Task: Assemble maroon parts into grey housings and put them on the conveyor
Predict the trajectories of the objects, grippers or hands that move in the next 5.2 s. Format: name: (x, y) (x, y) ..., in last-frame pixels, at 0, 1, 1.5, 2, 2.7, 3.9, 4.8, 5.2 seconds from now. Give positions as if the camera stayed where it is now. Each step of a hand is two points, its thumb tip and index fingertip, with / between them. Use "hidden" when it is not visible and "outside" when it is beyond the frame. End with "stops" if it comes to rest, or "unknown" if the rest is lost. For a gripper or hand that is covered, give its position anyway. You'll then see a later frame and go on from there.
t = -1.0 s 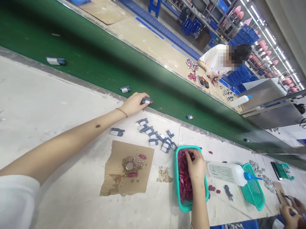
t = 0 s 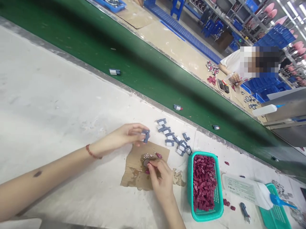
grey and white housing: (145, 135) (138, 159) (136, 161) (151, 165) (165, 98) (210, 128) stops
grey and white housing: (115, 72) (115, 72) (115, 72) (115, 72) hidden (134, 145) (133, 155) (134, 158)
maroon plastic part: (149, 165) (149, 163) (142, 163) (157, 168) (161, 98) (183, 116) stops
maroon plastic part: hidden hidden hidden hidden hidden (151, 162) (145, 161) (143, 163)
left hand: (150, 136)/(149, 132) (146, 163)/(151, 157) (146, 165)/(151, 162) (153, 167)/(154, 164) (161, 100)/(162, 94) (142, 149)/(139, 146) (142, 161)/(147, 156) (142, 166)/(147, 160)
right hand: (152, 165)/(146, 168) (158, 165)/(155, 165) (150, 166)/(147, 167) (162, 170)/(158, 169) (201, 158)/(201, 161) (153, 161)/(150, 168) (152, 161)/(148, 162) (147, 162)/(144, 165)

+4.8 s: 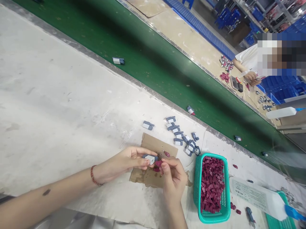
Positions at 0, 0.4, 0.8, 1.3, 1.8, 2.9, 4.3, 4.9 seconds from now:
grey and white housing: (150, 159) (150, 162) (152, 168) (165, 173) (172, 97) (240, 134) stops
grey and white housing: (119, 61) (119, 61) (119, 61) (119, 61) (119, 61) (150, 148) (151, 164) (155, 169)
maroon plastic part: (158, 163) (155, 165) (155, 170) (160, 174) (175, 97) (236, 129) stops
maroon plastic part: hidden hidden hidden hidden hidden (164, 163) (156, 168) (162, 171)
left hand: (154, 162)/(157, 156) (154, 167)/(157, 159) (158, 174)/(153, 170) (161, 176)/(159, 167) (173, 99)/(172, 95) (151, 149)/(150, 144) (154, 164)/(152, 160) (157, 172)/(158, 169)
right hand: (163, 162)/(159, 163) (158, 162)/(155, 165) (159, 166)/(162, 172) (176, 174)/(173, 180) (219, 169)/(214, 167) (164, 162)/(159, 167) (160, 167)/(157, 169) (160, 166)/(158, 170)

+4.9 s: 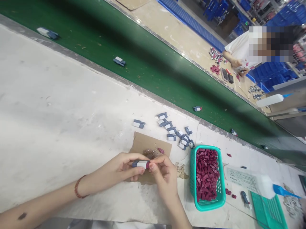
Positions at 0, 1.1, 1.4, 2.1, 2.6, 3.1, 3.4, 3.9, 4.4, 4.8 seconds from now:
grey and white housing: (141, 165) (226, 126) stops
grey and white housing: (120, 61) (120, 61) (150, 74) (137, 145) (135, 159) (137, 160) (136, 162) (144, 166) (178, 108) (194, 106)
grey and white housing: (47, 33) (47, 33) (47, 33) (47, 33) (47, 33) (47, 33) (47, 33) (47, 33) (47, 33) (118, 72)
maroon plastic part: (148, 165) (175, 95) stops
maroon plastic part: hidden hidden (210, 164) (151, 160) (151, 161) (148, 163) (144, 163) (151, 166) (184, 111) (196, 110)
left hand: (148, 168)/(151, 165) (150, 86)/(152, 80) (149, 78)/(152, 75) (143, 140)/(148, 136) (143, 159)/(144, 154) (143, 165)/(141, 157) (143, 166)/(141, 158) (147, 168)/(144, 162) (169, 108)/(167, 103) (161, 95)/(164, 91)
right hand: (151, 162)/(150, 166) (207, 163)/(203, 163) (208, 166)/(205, 163) (155, 163)/(148, 160) (158, 161)/(152, 159) (154, 164)/(152, 162) (150, 163)/(147, 161) (151, 166)/(145, 166) (207, 158)/(201, 153) (206, 158)/(200, 156)

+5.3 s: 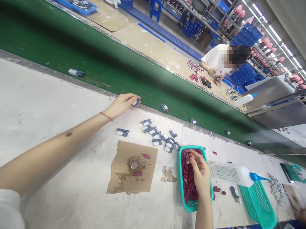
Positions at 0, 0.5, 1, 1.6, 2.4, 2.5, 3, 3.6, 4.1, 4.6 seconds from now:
grey and white housing: (136, 102) (112, 142) (111, 149) (115, 153) (114, 158) (116, 158) (123, 101) (133, 95) stops
grey and white housing: (76, 73) (76, 73) (76, 73) (76, 73) (76, 73) (76, 73) (76, 73) (149, 102) (128, 134) (105, 148)
maroon plastic part: (190, 156) (136, 163) (134, 159) (129, 157) (122, 161) (123, 161) (130, 104) (138, 96) stops
maroon plastic part: hidden hidden hidden hidden hidden hidden hidden hidden (159, 164) (127, 161)
left hand: (138, 98)/(141, 101) (127, 147)/(127, 143) (125, 157)/(121, 151) (127, 161)/(126, 157) (127, 163)/(131, 159) (127, 163)/(131, 158) (127, 105)/(126, 101) (148, 103)/(150, 101) (136, 140)/(135, 138) (124, 154)/(127, 146)
right hand: (191, 157)/(188, 154) (144, 164)/(140, 165) (142, 162)/(138, 164) (139, 156)/(138, 160) (133, 163)/(127, 164) (133, 163)/(127, 164) (156, 172)/(150, 164) (191, 160)/(188, 160) (164, 165)/(163, 165) (137, 162)/(134, 169)

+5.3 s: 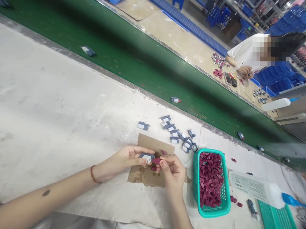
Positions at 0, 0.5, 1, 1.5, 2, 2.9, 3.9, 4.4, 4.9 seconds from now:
grey and white housing: (147, 158) (148, 159) (181, 109) (193, 103) stops
grey and white housing: (143, 126) (143, 126) (143, 126) (144, 127) (145, 131) (148, 156) (146, 161) (163, 157) (167, 92)
maroon plastic part: (156, 161) (155, 162) (187, 112) (197, 104) stops
maroon plastic part: hidden hidden hidden hidden (205, 182) (155, 163) (152, 163) (175, 162) (174, 93)
left hand: (151, 162)/(155, 153) (152, 166)/(154, 157) (175, 111)/(172, 107) (153, 129)/(154, 124) (150, 136)/(146, 132) (150, 161)/(149, 154) (151, 165)/(154, 161) (162, 160)/(163, 158) (169, 93)/(168, 89)
right hand: (162, 160)/(160, 161) (155, 161)/(152, 165) (210, 170)/(204, 167) (207, 166)/(204, 168) (197, 173)/(193, 169) (160, 164)/(157, 164) (157, 163)/(153, 164) (175, 169)/(170, 165) (208, 163)/(203, 163)

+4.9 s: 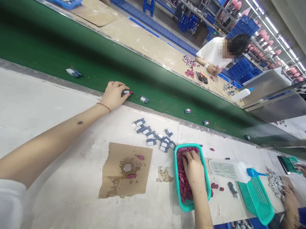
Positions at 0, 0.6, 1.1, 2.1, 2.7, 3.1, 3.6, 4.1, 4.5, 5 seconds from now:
grey and white housing: (144, 100) (147, 107) (105, 148) (96, 165) (97, 162) (111, 165) (120, 93) (131, 97) stops
grey and white housing: (74, 73) (74, 73) (74, 73) (74, 73) (74, 73) (74, 73) (74, 73) (155, 103) (128, 112) (89, 148)
maroon plastic part: hidden (170, 165) (113, 166) (101, 169) (102, 163) (118, 164) (127, 95) (137, 98) stops
maroon plastic part: hidden hidden hidden hidden hidden hidden hidden (187, 162) (157, 164) (125, 165)
left hand: (135, 94)/(136, 91) (148, 105)/(152, 105) (112, 147)/(116, 143) (108, 156)/(112, 162) (112, 157)/(111, 165) (123, 167)/(124, 172) (124, 91)/(124, 91) (153, 105)/(155, 104) (140, 114)/(139, 111) (115, 154)/(114, 148)
right hand: (185, 156)/(181, 157) (173, 164)/(170, 162) (126, 166)/(120, 168) (119, 173)/(115, 174) (120, 164)/(116, 167) (128, 165)/(124, 168) (187, 157)/(184, 157) (189, 159)/(187, 155) (157, 164)/(154, 161) (127, 164)/(123, 171)

